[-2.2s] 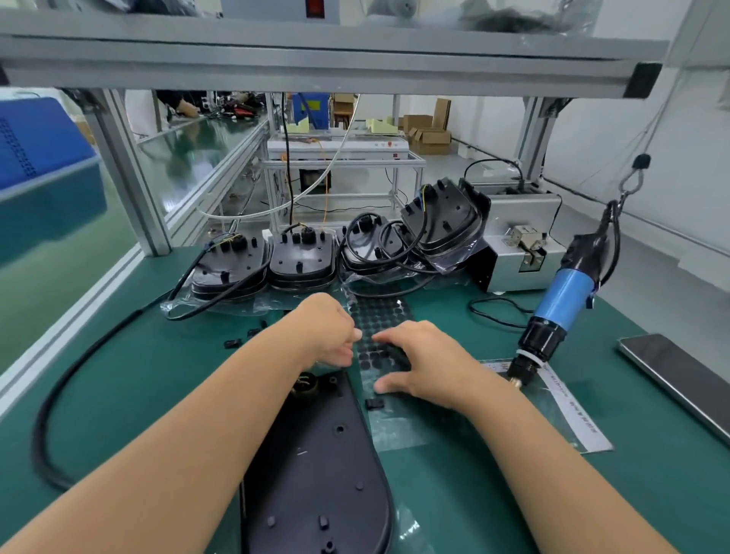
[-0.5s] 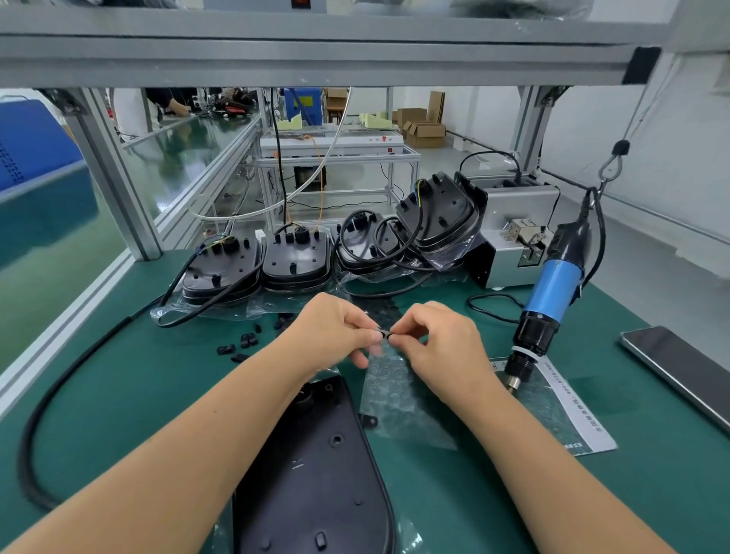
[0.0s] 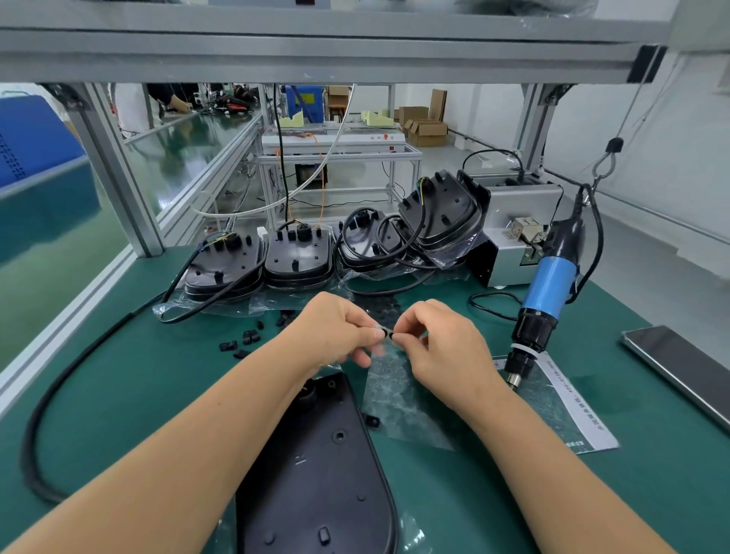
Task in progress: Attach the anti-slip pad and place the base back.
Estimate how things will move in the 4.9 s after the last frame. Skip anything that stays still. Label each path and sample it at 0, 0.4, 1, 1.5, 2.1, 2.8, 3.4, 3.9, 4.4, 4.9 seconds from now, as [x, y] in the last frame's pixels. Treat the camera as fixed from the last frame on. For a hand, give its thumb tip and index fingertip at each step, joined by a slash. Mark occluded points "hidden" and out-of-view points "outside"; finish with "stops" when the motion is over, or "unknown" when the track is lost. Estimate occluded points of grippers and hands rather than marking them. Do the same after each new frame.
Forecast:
black plastic base with cable: [317, 475] [317, 475] [317, 475] [317, 475] [317, 475] [317, 475] [317, 475] [319, 490] [304, 483] [322, 495]
clear sheet of black anti-slip pads: [396, 371] [395, 350] stops
small round black anti-slip pad: [388, 332] [401, 336] [338, 428] [339, 432] [338, 434] [348, 425] [341, 431] hidden hidden hidden
left hand: [379, 332]/[381, 340] [381, 355]/[385, 339] [307, 343]/[319, 344] [312, 345]/[322, 349] [313, 344]/[322, 354] [311, 344]/[322, 353] [103, 363]/[73, 356] [85, 372]/[90, 372] [184, 383]/[198, 337] [261, 394]/[300, 357]
right hand: [395, 332]/[398, 336] [398, 333]/[405, 339] [327, 427]/[332, 427] [325, 434]/[327, 435] [329, 437]/[329, 442] [328, 407]/[354, 405] [364, 375]/[370, 391] [286, 433]/[338, 390] [306, 392]/[328, 372] [314, 376]/[315, 391]

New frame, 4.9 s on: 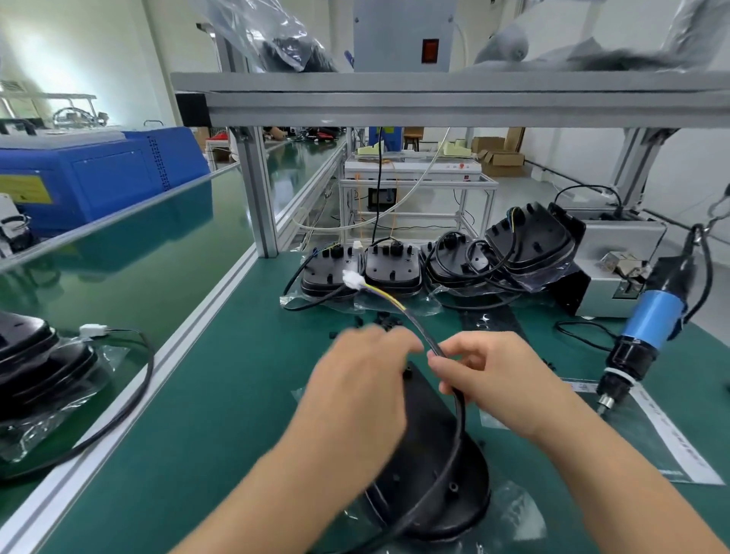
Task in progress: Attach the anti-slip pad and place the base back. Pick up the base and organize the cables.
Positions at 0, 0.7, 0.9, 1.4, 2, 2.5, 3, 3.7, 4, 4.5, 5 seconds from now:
black plastic base with cable: [428, 457] [397, 437] [365, 390] [265, 356] outside outside outside hidden hidden hidden hidden
black plastic base with cable: [532, 241] [532, 241] [532, 241] [532, 241] [532, 241] [532, 241] [532, 241] [532, 241] [535, 240] [526, 234] [488, 245]
left hand: [399, 360]/[428, 337] [360, 393]/[345, 400] [352, 379]/[340, 371] [251, 355]/[209, 325] outside outside outside [362, 240]/[354, 243] [463, 259]/[464, 252] [440, 264]/[444, 257] [408, 225]/[419, 226]
right hand: [427, 359]/[428, 371] [398, 370]/[424, 388] [389, 334]/[398, 352] [310, 301]/[306, 337] [277, 328]/[262, 346] [284, 330]/[268, 344] [360, 307]/[346, 314] [501, 292]/[490, 290] [564, 242]/[564, 270] [538, 231]/[543, 254] [531, 250]/[506, 275]

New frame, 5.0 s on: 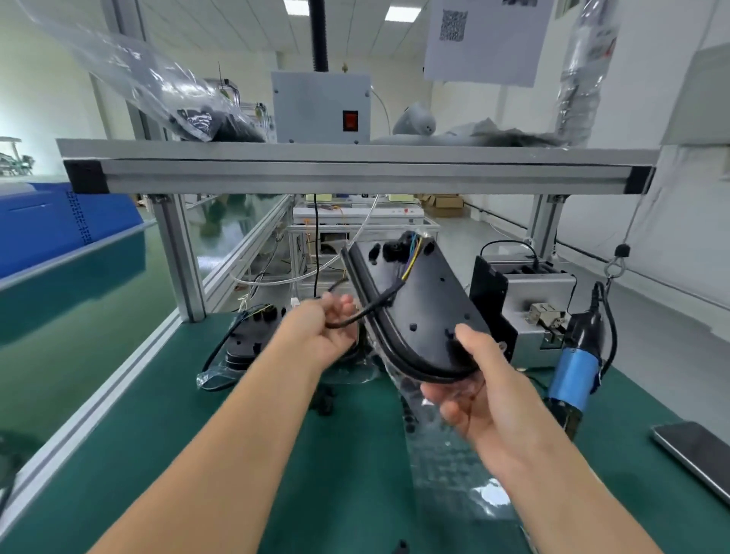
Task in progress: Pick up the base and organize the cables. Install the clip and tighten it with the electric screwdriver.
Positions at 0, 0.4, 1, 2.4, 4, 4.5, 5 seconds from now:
black plastic base with cable: [416, 308] [318, 469] [298, 536] outside hidden outside outside
small black cable clip: [401, 547] outside outside [392, 446] stops
left hand: [334, 292]/[345, 293] [230, 341]/[258, 339] [271, 459]/[263, 436] [266, 310]/[287, 345] unknown
right hand: [445, 330]/[426, 351] [305, 516]/[298, 532] [391, 538]/[395, 541] [240, 376]/[222, 399] unknown

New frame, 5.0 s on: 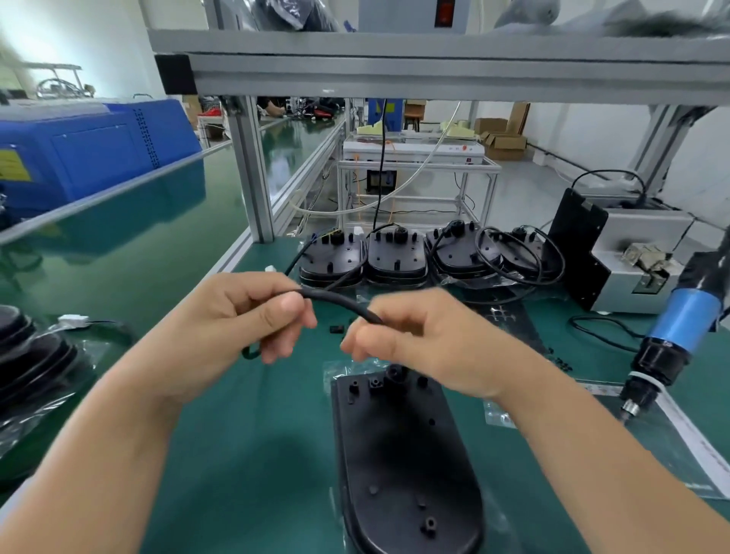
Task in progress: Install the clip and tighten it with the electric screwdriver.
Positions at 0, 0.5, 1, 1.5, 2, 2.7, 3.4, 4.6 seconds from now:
black plastic base with cable: [405, 463] [394, 474] [396, 474] [414, 467] [414, 467] [415, 464] [414, 466] [434, 465]
small black cable clip: [475, 364] [475, 364] [471, 364] [468, 371] [414, 342] [395, 381] [415, 396] [397, 399]
left hand: [307, 298]/[311, 325] [316, 372]/[345, 372] [412, 399]/[417, 381] [420, 347]/[432, 339] [415, 336]/[414, 335] [398, 369]/[398, 370] [422, 384]/[419, 382] [404, 371]/[401, 375]
right hand: [351, 331]/[354, 355] [391, 400]/[367, 375] [475, 344]/[462, 342] [465, 364]/[463, 365] [408, 350]/[411, 333] [412, 386]/[408, 385] [415, 387]/[408, 386] [407, 382]/[412, 381]

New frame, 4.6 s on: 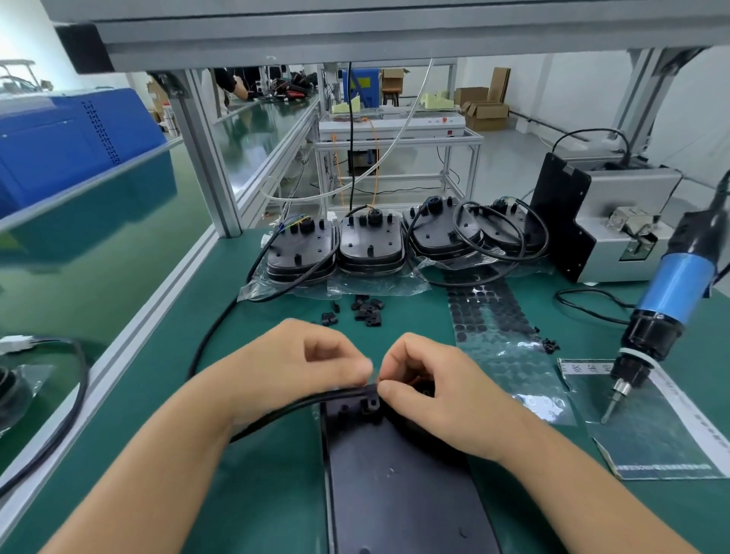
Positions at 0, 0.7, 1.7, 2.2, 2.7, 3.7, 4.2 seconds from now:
black plastic base with cable: [401, 489] [467, 485] stops
blue and black electric screwdriver: [675, 287] [699, 273] [651, 255] [679, 240] [669, 243] [627, 228] [643, 244]
small black screw: hidden [554, 348] [525, 314] [502, 329] [501, 338] [475, 363] [495, 385]
left hand: [373, 373]/[371, 377] [557, 337]/[558, 326] [519, 310]/[522, 317] [498, 341]/[520, 335] [494, 351]/[513, 342] [469, 367]/[481, 350] [487, 392]/[496, 395]
right hand: [378, 384]/[383, 383] [694, 254]/[673, 266] [653, 245]/[604, 263] [690, 238]/[618, 230] [681, 242]/[609, 236] [646, 234]/[589, 216] [677, 233]/[597, 227]

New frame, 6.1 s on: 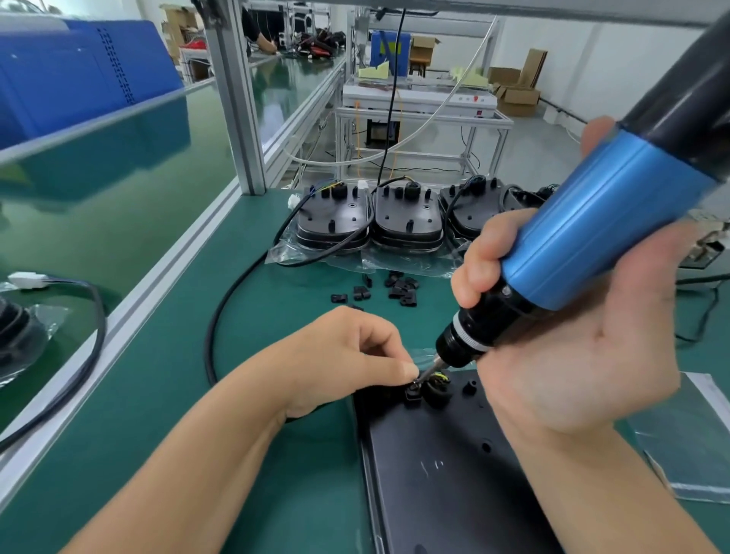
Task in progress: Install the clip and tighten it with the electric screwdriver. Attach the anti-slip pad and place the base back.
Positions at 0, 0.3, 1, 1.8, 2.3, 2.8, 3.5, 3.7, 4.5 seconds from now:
black plastic base with cable: [456, 474] [453, 473] [449, 474] [439, 486] [431, 489] [435, 496] [439, 480] stops
clear sheet of black anti-slip pads: [526, 351] [526, 351] [526, 351] [526, 351] [526, 351] [526, 351] [526, 351] [515, 347] [491, 328]
small black cable clip: [413, 396] [414, 394] [415, 392] [414, 398] [412, 401] [405, 396] [385, 392] hidden hidden
blue and black electric screwdriver: hidden hidden [520, 202] [503, 203] [496, 204] [702, 244] outside outside outside
small black screw: [416, 384] [418, 384] [416, 384] [414, 393] [414, 399] [415, 400] [415, 400] hidden hidden
left hand: [420, 375]/[408, 379] [421, 378]/[407, 379] [416, 373]/[399, 379] [415, 381]/[405, 385] [413, 384]/[407, 387] [430, 423]/[430, 390] [513, 353]/[492, 309] [505, 369]/[484, 287] [488, 338]/[466, 297]

